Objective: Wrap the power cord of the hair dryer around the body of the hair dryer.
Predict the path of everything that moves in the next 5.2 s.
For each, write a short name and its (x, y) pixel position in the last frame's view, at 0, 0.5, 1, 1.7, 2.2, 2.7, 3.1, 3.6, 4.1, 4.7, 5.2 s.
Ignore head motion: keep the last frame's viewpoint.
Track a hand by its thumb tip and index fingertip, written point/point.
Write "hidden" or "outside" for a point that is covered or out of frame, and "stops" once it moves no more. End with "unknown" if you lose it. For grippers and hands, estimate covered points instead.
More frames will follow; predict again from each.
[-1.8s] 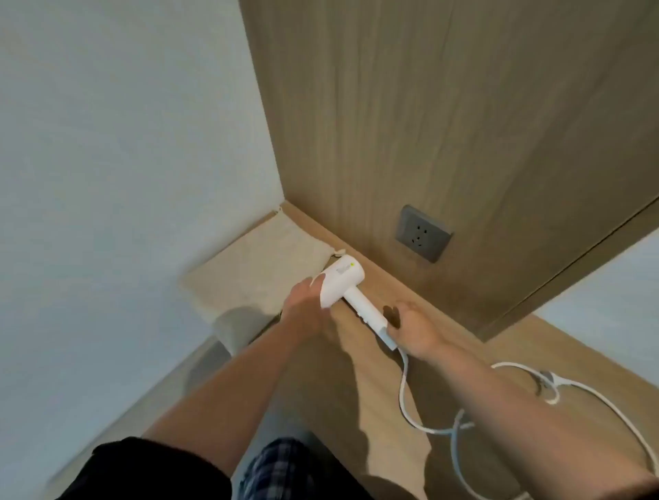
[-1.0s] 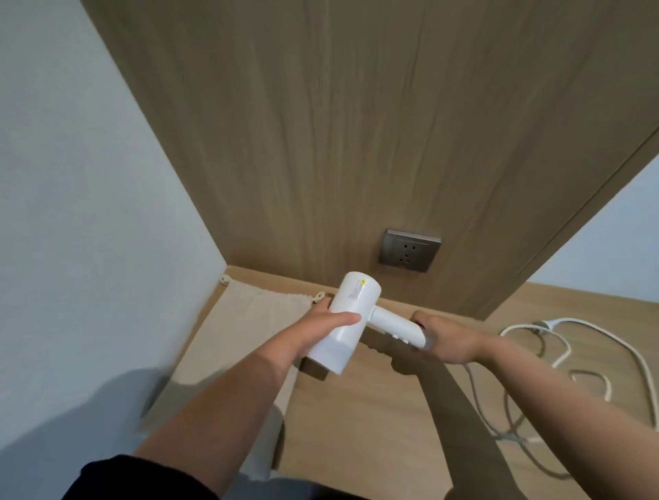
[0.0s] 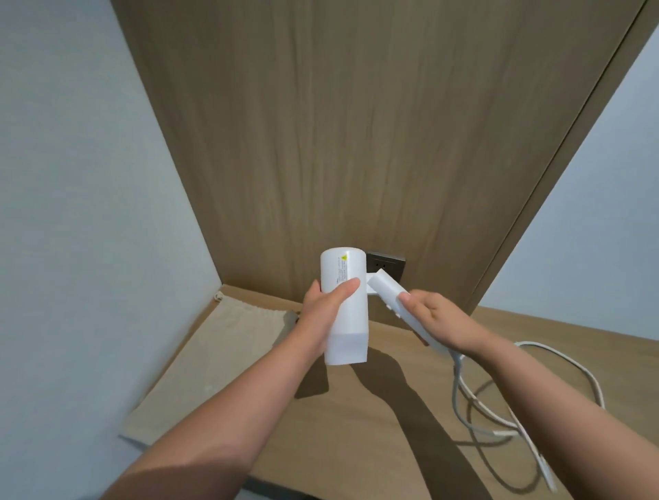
white folding hair dryer with power cord: (350, 303) (456, 336) (480, 361) (374, 363) (402, 368) stops
left hand: (358, 282)/(343, 280) (420, 288)/(397, 289) (456, 347)/(420, 337) (376, 355)/(339, 357) (475, 386)/(464, 374) (495, 441)/(496, 424) (489, 408)/(494, 397) (464, 381)/(468, 375) (463, 365)/(472, 361) (467, 364)/(481, 357) (486, 373)/(490, 380)
right hand: (397, 293)/(402, 317) (466, 300)/(467, 330) (471, 333)/(470, 348) (488, 375)/(481, 365) (553, 384)/(543, 378) (592, 454)/(574, 438) (566, 406)/(580, 395) (607, 332)/(586, 336) (574, 356)/(578, 377) (537, 388)/(545, 404) (516, 388)/(524, 405)

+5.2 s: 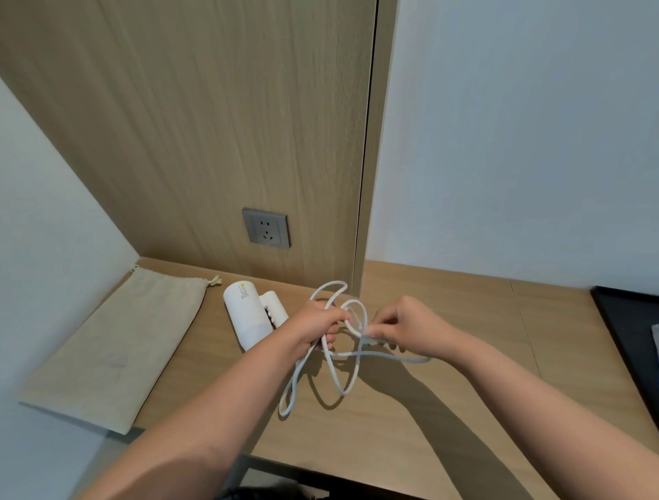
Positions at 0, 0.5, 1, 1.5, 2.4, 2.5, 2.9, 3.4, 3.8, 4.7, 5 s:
left hand: (348, 316)/(349, 322) (336, 303)/(346, 312) (341, 295)/(353, 305) (364, 302)/(374, 314) (338, 282)/(352, 306) (340, 285)/(354, 317) (349, 310)/(351, 318) (330, 281)/(343, 289) (335, 280)/(346, 285) (246, 344)/(272, 304) (255, 338)/(272, 303)
right hand: (366, 326)/(370, 340) (375, 292)/(369, 308) (495, 313)/(489, 305) (453, 301)/(421, 264) (455, 357)/(460, 361) (478, 325)/(480, 329) (481, 290)/(477, 253) (402, 318)/(405, 326) (480, 317)/(474, 309) (309, 313)/(316, 318) (301, 322)/(313, 330)

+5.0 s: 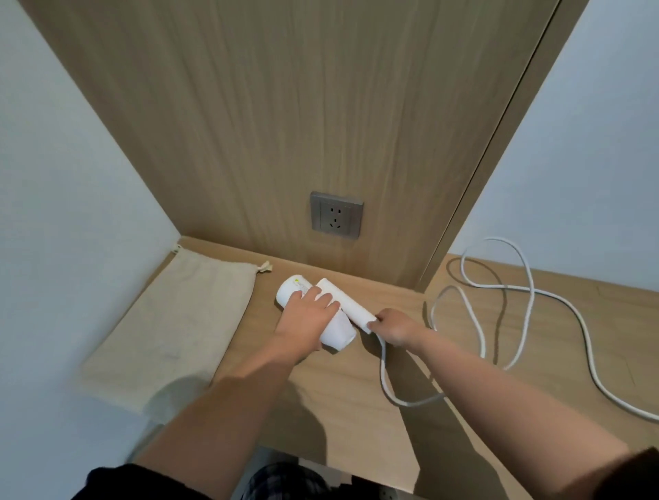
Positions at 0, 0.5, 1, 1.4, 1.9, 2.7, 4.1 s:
white folding hair dryer with power cord: (322, 311) (351, 320) (403, 315) (418, 307) (415, 306) (416, 359) (435, 337)
left hand: (316, 335)/(333, 298) (342, 339)/(344, 281) (379, 348)/(376, 299) (385, 335)/(366, 289) (390, 343)/(374, 317) (371, 359)/(368, 323) (394, 358)/(417, 283)
right hand: (367, 322)/(376, 329) (388, 296)/(392, 294) (445, 259)/(438, 255) (461, 248)/(455, 244) (478, 267)/(465, 272) (431, 321)/(436, 321) (440, 279)/(433, 289)

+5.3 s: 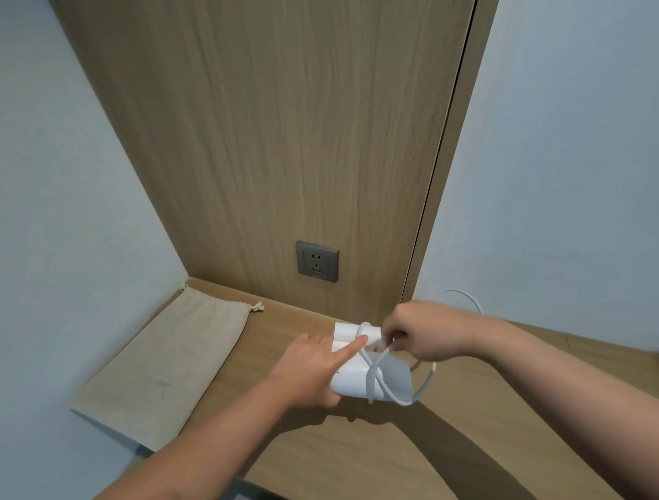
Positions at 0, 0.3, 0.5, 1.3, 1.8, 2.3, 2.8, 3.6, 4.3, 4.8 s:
white folding hair dryer with power cord: (362, 369) (363, 366) (366, 369) (365, 361) (343, 331) (347, 342) (348, 341) (359, 373) (368, 380) (353, 370)
left hand: (330, 401)/(359, 338) (331, 394)/(362, 329) (337, 393)/(368, 327) (349, 395)/(357, 322) (346, 352)/(321, 301) (349, 371)/(336, 307) (349, 368)/(331, 306) (338, 388)/(362, 322) (335, 405)/(364, 346) (320, 387)/(352, 341)
right hand: (391, 343)/(388, 350) (388, 312)/(387, 321) (378, 316)/(380, 323) (393, 318)/(401, 331) (386, 355)/(384, 361) (387, 361)/(397, 371) (384, 359)/(399, 370) (376, 340)/(383, 337) (375, 331)/(361, 325) (355, 321)/(353, 330)

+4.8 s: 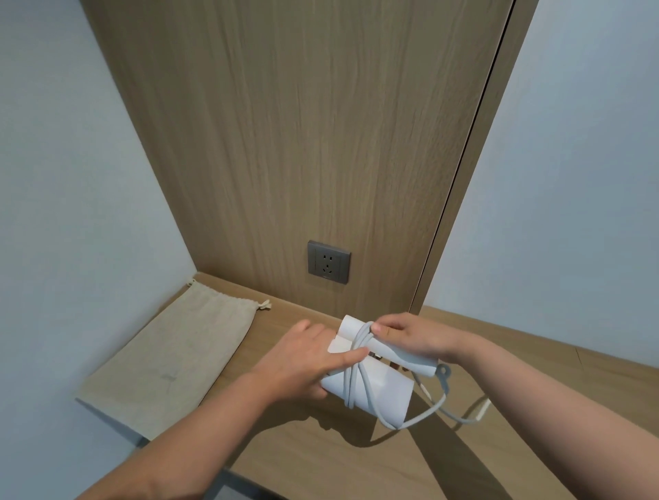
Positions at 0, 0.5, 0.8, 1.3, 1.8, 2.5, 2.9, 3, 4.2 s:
white folding hair dryer with power cord: (364, 374) (366, 375) (366, 374) (361, 375) (369, 375) (376, 380) (347, 341) (341, 338) (346, 356)
left hand: (328, 390)/(364, 344) (363, 385)/(368, 336) (365, 379)/(367, 354) (362, 382)/(365, 352) (362, 373)/(363, 352) (373, 366)/(373, 357) (329, 317)/(342, 339) (323, 313)/(337, 342) (356, 352)/(322, 350)
right hand: (367, 324)/(364, 334) (366, 323)/(371, 344) (361, 325)/(374, 342) (355, 327)/(367, 343) (375, 323)/(371, 337) (369, 322)/(385, 339) (389, 340)/(388, 356) (389, 350)/(382, 366) (375, 350)/(388, 348)

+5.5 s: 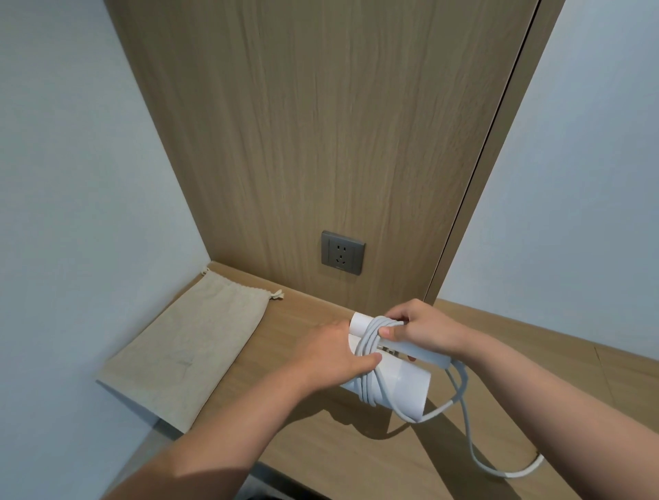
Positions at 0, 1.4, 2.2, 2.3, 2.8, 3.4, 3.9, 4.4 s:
white folding hair dryer with power cord: (379, 369) (357, 352) (360, 352) (360, 350) (346, 352) (358, 384) (350, 371) (353, 373)
left hand: (382, 354)/(369, 338) (344, 320)/(357, 338) (343, 321)/(357, 347) (343, 320)/(356, 347) (337, 317)/(342, 343) (360, 352)/(358, 361) (345, 335)/(345, 357) (348, 335)/(349, 359)
right hand: (375, 326)/(376, 336) (408, 347)/(404, 367) (401, 360)/(410, 373) (405, 356)/(403, 368) (381, 363)/(401, 365) (376, 325)/(384, 331) (388, 293)/(395, 293) (390, 296)/(396, 298)

